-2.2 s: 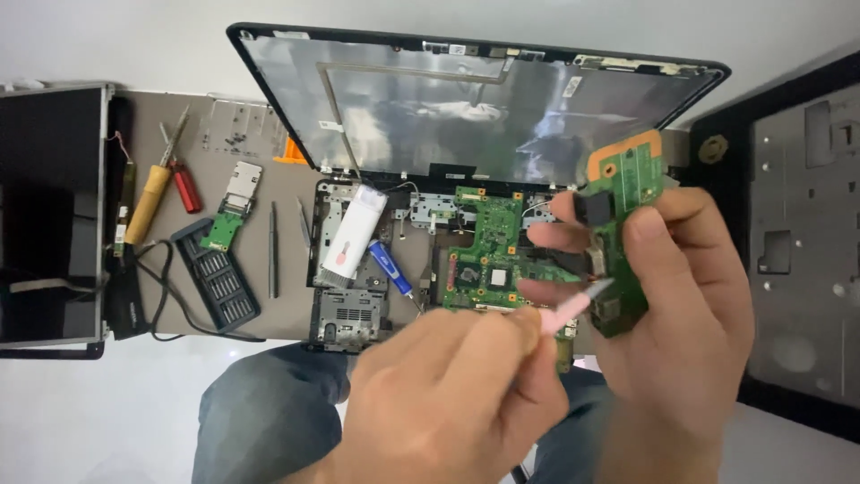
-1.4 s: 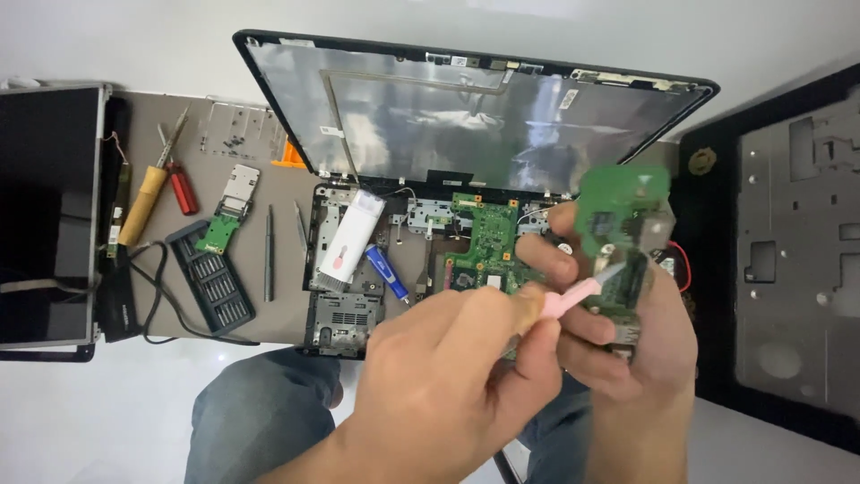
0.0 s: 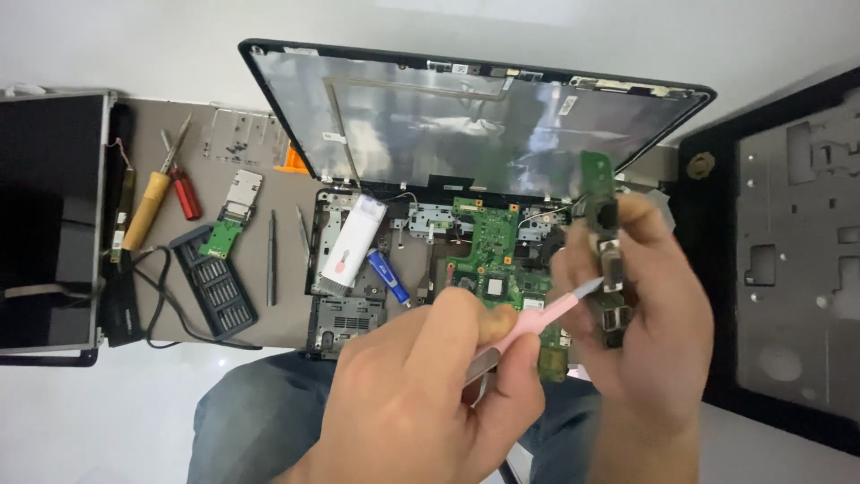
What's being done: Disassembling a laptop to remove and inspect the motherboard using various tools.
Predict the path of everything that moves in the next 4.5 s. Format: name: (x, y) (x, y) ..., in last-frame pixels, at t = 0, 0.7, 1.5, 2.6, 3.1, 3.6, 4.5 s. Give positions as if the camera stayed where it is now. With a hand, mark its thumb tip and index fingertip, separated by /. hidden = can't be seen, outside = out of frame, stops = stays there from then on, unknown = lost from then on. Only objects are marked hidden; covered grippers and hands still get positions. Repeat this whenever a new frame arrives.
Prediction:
small green circuit board with ports: (606, 250) (624, 252) (627, 241) (643, 211) (681, 218) (624, 201) (566, 249)
pink cleaning pen: (533, 320) (548, 357) (554, 351) (524, 309) (535, 292) (515, 265) (521, 242)
left hand: (519, 344)/(496, 330) (531, 376)/(520, 356) (531, 367)/(536, 354) (505, 276)/(523, 318) (500, 293)/(520, 299) (490, 261)/(514, 289) (494, 274)/(501, 231)
right hand: (616, 237)/(601, 206) (643, 240)/(640, 194) (646, 260)/(684, 231) (591, 301)/(587, 261) (582, 289)/(592, 262) (570, 260)/(572, 233) (580, 234)/(535, 171)

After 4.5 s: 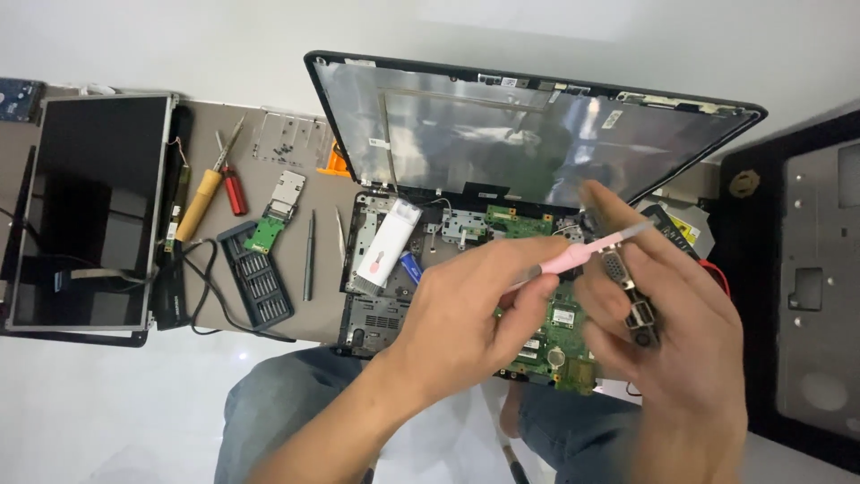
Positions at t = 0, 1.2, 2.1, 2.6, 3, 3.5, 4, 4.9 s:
small green circuit board with ports: (617, 266) (638, 282) (636, 279) (634, 261) (640, 267) (636, 267) (638, 264) (667, 249)
pink cleaning pen: (574, 257) (591, 284) (594, 289) (621, 321) (633, 328) (619, 308) (629, 321) (630, 326)
left hand: (545, 286)/(555, 245) (561, 310)/(573, 274) (564, 313)/(575, 284) (584, 337)/(606, 314) (592, 340)/(614, 316) (584, 317)/(600, 296) (589, 332)/(611, 313) (594, 338)/(611, 315)
right hand: (632, 252)/(588, 188) (652, 261)/(591, 205) (647, 259)/(594, 204) (641, 254)/(592, 198) (652, 258)/(613, 202) (648, 254)/(611, 197) (652, 256)/(617, 200) (679, 249)/(662, 196)

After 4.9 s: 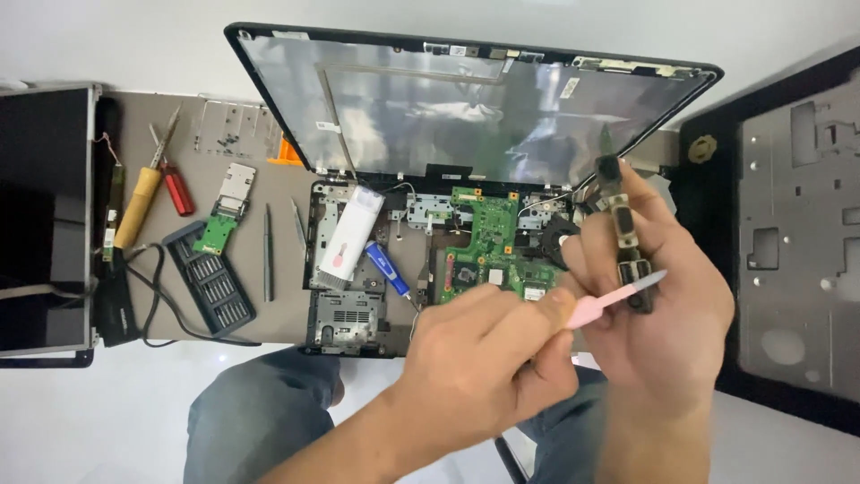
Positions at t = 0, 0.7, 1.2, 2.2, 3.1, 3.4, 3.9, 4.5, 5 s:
small green circuit board with ports: (623, 225) (678, 217) (653, 218) (492, 249) (505, 236) (487, 240) (487, 252) (485, 257) (481, 259)
pink cleaning pen: (587, 311) (570, 328) (569, 340) (407, 241) (327, 206) (317, 218) (302, 236) (284, 258) (284, 258)
white cleaning brush case: (351, 235) (351, 235) (351, 235) (351, 235) (351, 235) (351, 235) (351, 235) (348, 225) (262, 215)
left hand: (552, 325)/(567, 301) (537, 337)/(554, 320) (552, 336)/(547, 321) (393, 248)/(416, 232) (332, 214)/(337, 190) (282, 232)/(281, 229) (304, 205)/(288, 205) (376, 224)/(343, 208) (287, 212)/(242, 199)
right hand: (636, 224)/(615, 169) (701, 230)/(726, 137) (677, 239)/(696, 144) (487, 243)/(481, 234) (499, 225)/(492, 229) (491, 242)/(487, 235) (479, 253)/(481, 236) (485, 261)/(500, 248) (481, 254)/(493, 248)

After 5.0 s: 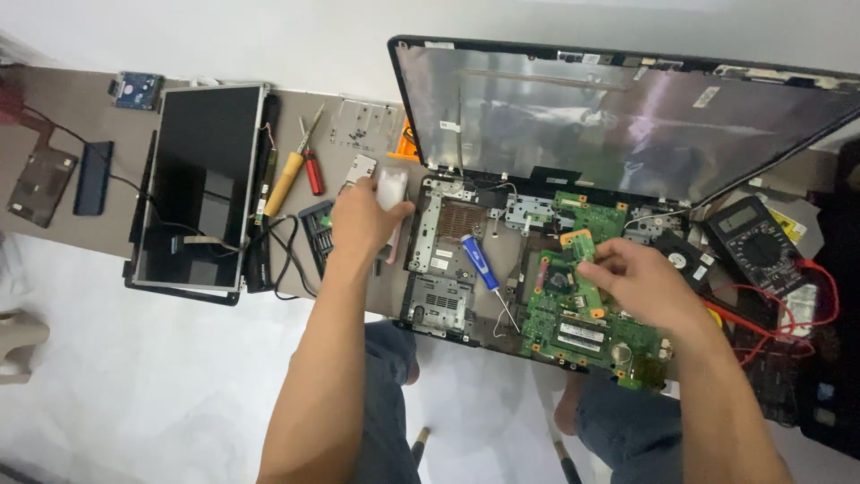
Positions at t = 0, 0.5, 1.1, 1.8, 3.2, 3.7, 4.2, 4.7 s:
small green circuit board with ports: (585, 273) (532, 272) (434, 228) (429, 226) (457, 231) (479, 261) (464, 256) (476, 263)
blue-handled screwdriver: (490, 281) (490, 281) (495, 283) (563, 251) (567, 256) (574, 258) (579, 257) (588, 254)
left hand: (406, 206)/(371, 191) (470, 228)/(466, 229) (437, 241)/(421, 229) (424, 240)/(414, 234) (437, 249)/(439, 244) (481, 256)/(457, 251) (482, 250)/(474, 245) (476, 254)/(472, 251)
right hand: (586, 268)/(598, 265) (529, 261)/(530, 264) (487, 292)/(499, 274) (561, 237)/(562, 246) (565, 239)/(550, 253) (573, 249)/(558, 248) (575, 249)/(557, 258) (587, 249)/(572, 259)

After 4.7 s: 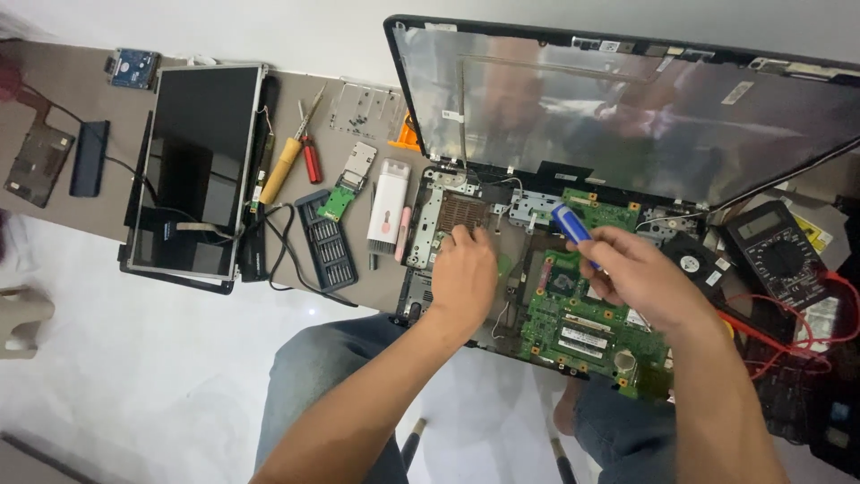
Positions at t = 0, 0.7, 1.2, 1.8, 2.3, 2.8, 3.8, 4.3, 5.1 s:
small green circuit board with ports: (474, 255) (464, 241) (431, 218) stops
left hand: (475, 247)/(471, 243) (486, 248)/(461, 235) (437, 229)/(418, 211) (430, 227)/(424, 222) (434, 227)/(412, 212) (432, 233)/(415, 217) (423, 220)/(411, 223) (420, 217)/(409, 218) (433, 205)/(414, 197)

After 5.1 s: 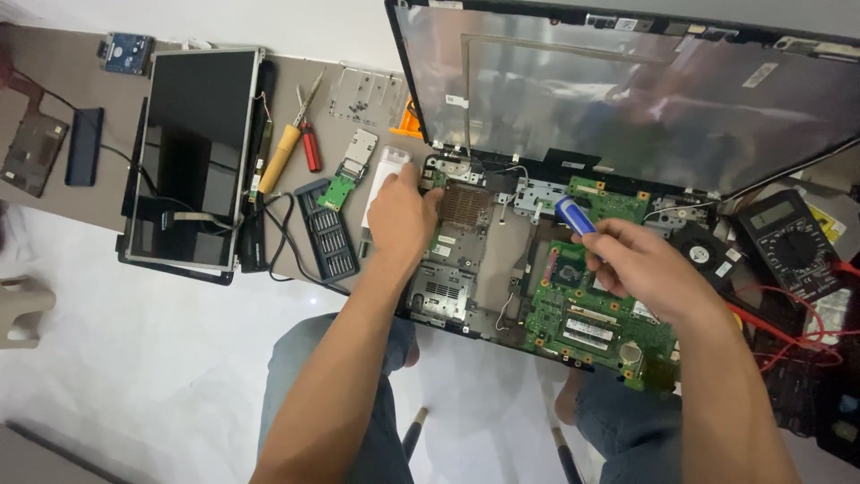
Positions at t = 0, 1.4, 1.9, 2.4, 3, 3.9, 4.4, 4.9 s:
blue-handled screwdriver: (594, 241) (611, 230) (610, 231) (631, 255) (682, 246) (665, 253) stops
wooden-handled soldering iron: (288, 140) (288, 140) (288, 140) (288, 130) (254, 126) (505, 195) (503, 203) (519, 215)
yellow solder spool: (736, 320) (736, 320) (736, 320) (736, 320) (736, 320) (736, 320) (737, 319) (760, 330)
left hand: (435, 193)/(416, 185) (434, 204)/(411, 185) (434, 203)/(413, 181) (289, 141)/(275, 130) (259, 140)/(248, 138) (490, 218)/(492, 192) (494, 203)/(491, 202) (511, 220)/(511, 210)
right hand: (591, 242)/(583, 248) (612, 232)/(598, 237) (608, 233)/(592, 237) (614, 261)/(635, 257) (668, 249)/(688, 249) (808, 277)/(815, 278) (747, 347)/(745, 327) (739, 353)/(758, 338)

